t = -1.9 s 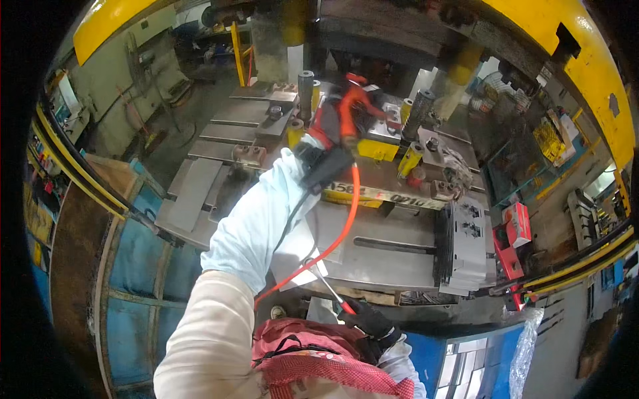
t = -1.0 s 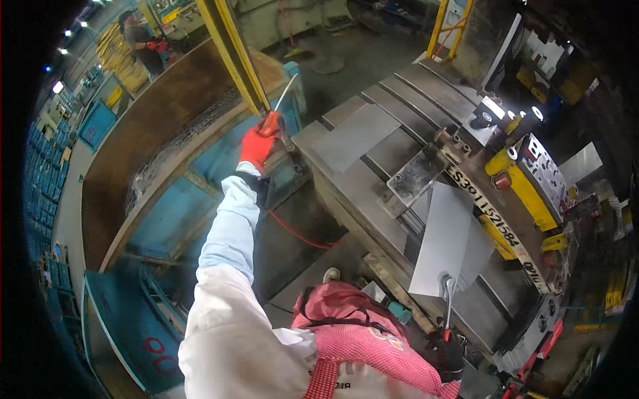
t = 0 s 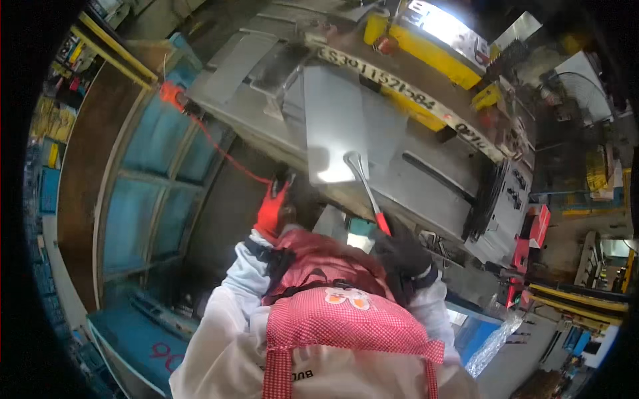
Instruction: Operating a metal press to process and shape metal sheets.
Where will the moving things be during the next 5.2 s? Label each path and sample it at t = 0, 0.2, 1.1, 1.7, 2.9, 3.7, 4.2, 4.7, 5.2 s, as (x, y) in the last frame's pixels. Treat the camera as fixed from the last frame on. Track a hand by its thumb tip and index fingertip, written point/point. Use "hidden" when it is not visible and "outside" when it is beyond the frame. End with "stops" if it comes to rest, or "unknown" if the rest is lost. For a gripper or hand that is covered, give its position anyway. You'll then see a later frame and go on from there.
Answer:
red-handled metal pickup tool: (370, 197) (371, 196) (368, 198) (418, 198) (464, 243) (436, 247) stops
rectangular metal sheet: (334, 125) (334, 128) (337, 126) (410, 96) (449, 47) (443, 48) (439, 41) (434, 54) (436, 67)
left hand: (283, 190)/(276, 170) (299, 203)/(300, 188) (321, 174)/(337, 167) (368, 156)/(384, 133) (424, 67)/(434, 69) (421, 68)/(431, 69) (432, 86)/(429, 80) (426, 85)/(421, 64) (428, 82)/(419, 64)
right hand: (375, 231)/(378, 213) (378, 229)/(377, 214) (366, 234)/(365, 224) (417, 250)/(419, 222) (450, 279)/(449, 270) (426, 266)/(423, 263) (420, 267)/(417, 259) (432, 263)/(417, 268) (433, 267)/(423, 263)

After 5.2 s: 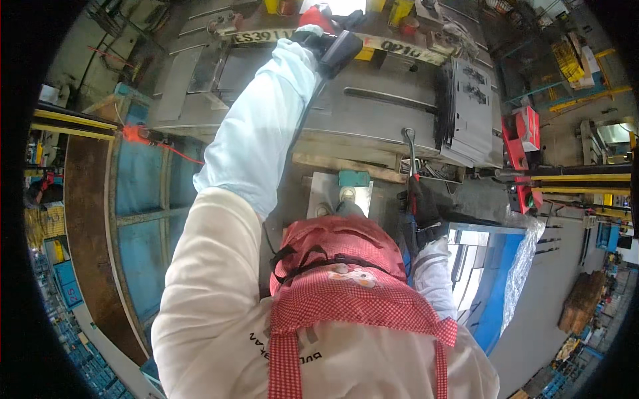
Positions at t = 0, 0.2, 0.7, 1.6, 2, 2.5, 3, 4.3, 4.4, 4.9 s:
rectangular metal sheet: (342, 4) hidden hidden hidden hidden hidden outside outside stops
left hand: (340, 19)/(327, 9) (340, 17)/(328, 8) (341, 15)/(331, 8) (339, 16)/(332, 11) (336, 15)/(330, 12) (340, 13)/(335, 11) (341, 12)/(343, 13) (325, 9)/(342, 8) (324, 10)/(340, 8) (322, 4)/(341, 9)
right hand: (419, 185)/(409, 186) (416, 180)/(406, 188) (414, 179)/(406, 188) (414, 179)/(406, 191) (415, 181)/(406, 192) (415, 183)/(408, 193) (426, 234)/(427, 235) (414, 181)/(407, 195) (414, 179)/(409, 194) (412, 184)/(404, 189)

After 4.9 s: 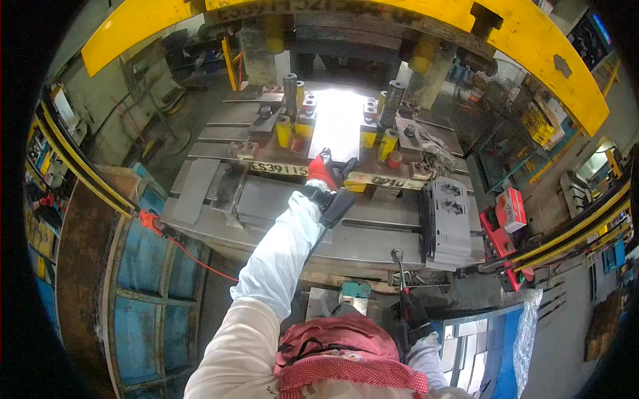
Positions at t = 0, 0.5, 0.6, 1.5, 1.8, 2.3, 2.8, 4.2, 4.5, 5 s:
red-handled metal pickup tool: (402, 280) (402, 280) (402, 281) (402, 281) (398, 221) (357, 121) (365, 132) (398, 274) (411, 279) (411, 286)
rectangular metal sheet: (336, 123) (337, 122) (339, 123) (338, 123) (337, 124) (325, 129) (338, 126) (323, 125) (336, 113) (337, 113)
left hand: (324, 144)/(339, 147) (323, 145)/(338, 146) (330, 145)/(344, 146) (330, 150)/(340, 145) (333, 152)/(342, 149) (317, 154)/(326, 157) (331, 148)/(342, 153) (316, 149)/(324, 152) (332, 130)/(340, 131) (338, 133)/(342, 133)
right hand: (402, 295)/(396, 300) (403, 293)/(397, 298) (405, 292)/(397, 300) (398, 299)/(398, 298) (396, 256)/(404, 237) (357, 137)/(350, 138) (362, 126)/(356, 119) (400, 297)/(399, 292) (410, 300)/(408, 299) (410, 307)/(408, 305)

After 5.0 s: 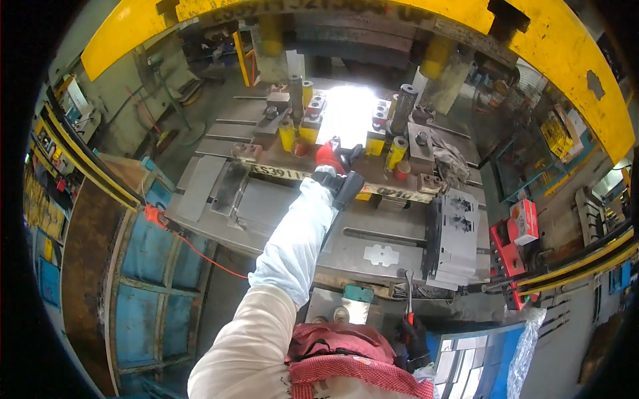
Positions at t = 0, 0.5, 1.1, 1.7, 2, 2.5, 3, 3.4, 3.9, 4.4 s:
red-handled metal pickup tool: (409, 302) (415, 311) (414, 305) (414, 304) (415, 305) (411, 304) (413, 303) (412, 305) (413, 304) (394, 228)
left hand: (346, 138)/(351, 138) (346, 132)/(354, 132) (284, 202)/(280, 188) (258, 263)/(252, 241) (258, 265)/(253, 243) (259, 264)/(253, 242) (257, 263)/(253, 245) stops
right hand: (405, 324)/(404, 321) (409, 329)/(407, 328) (407, 324)/(406, 322) (409, 319)/(409, 324) (407, 327)/(409, 323) (406, 320)/(405, 319) (406, 320)/(405, 320) (405, 320)/(404, 319) (407, 318)/(405, 319) (393, 258)/(395, 242)

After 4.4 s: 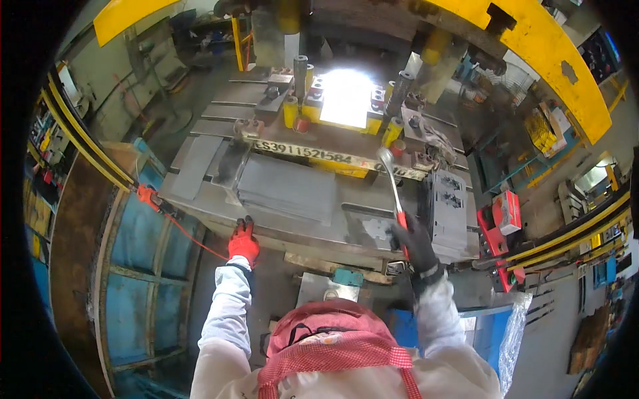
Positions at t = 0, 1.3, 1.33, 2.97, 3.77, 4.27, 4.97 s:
red-handled metal pickup tool: (395, 197) (390, 259) (391, 259) (376, 132) (403, 266) stops
rectangular metal sheet: (345, 100) (342, 102) (341, 102) (343, 117) stops
left hand: (252, 240)/(249, 221) (336, 121)/(345, 122) (340, 121)/(346, 122) (326, 134)/(340, 134) (329, 130)/(342, 132) stops
right hand: (396, 224)/(395, 211) (394, 277)/(390, 275) (394, 278)/(391, 275) (377, 150)/(373, 138) (401, 278)/(401, 272) stops

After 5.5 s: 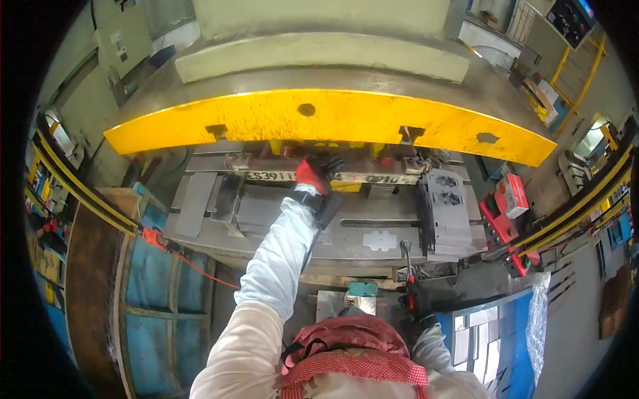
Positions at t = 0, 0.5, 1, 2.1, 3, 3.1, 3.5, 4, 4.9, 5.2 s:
red-handled metal pickup tool: (409, 270) (410, 269) (379, 180) (404, 259) (350, 229) (358, 247) (381, 221) (371, 187) (414, 258) (413, 267)
rectangular metal sheet: (330, 131) (331, 131) (322, 136) (164, 292) hidden hidden hidden hidden hidden hidden
rectangular metal sheet: (263, 208) (263, 208) (263, 208) (263, 208) (284, 216) (289, 219) (335, 146) (333, 128) stops
left hand: (323, 157)/(333, 152) (314, 149)/(329, 149) (306, 155)/(321, 154) (169, 336)/(167, 318) (309, 254)/(309, 241) (319, 255)/(311, 239) (325, 195)/(324, 171) (309, 149)/(321, 148) stops
right hand: (411, 282)/(406, 280) (408, 287)/(406, 285) (381, 206)/(383, 189) (407, 282)/(406, 274) (365, 255)/(363, 235) (373, 274)/(369, 254) (395, 247)/(387, 229) (384, 204)/(376, 196) (409, 278)/(408, 269) (410, 284)/(407, 283)

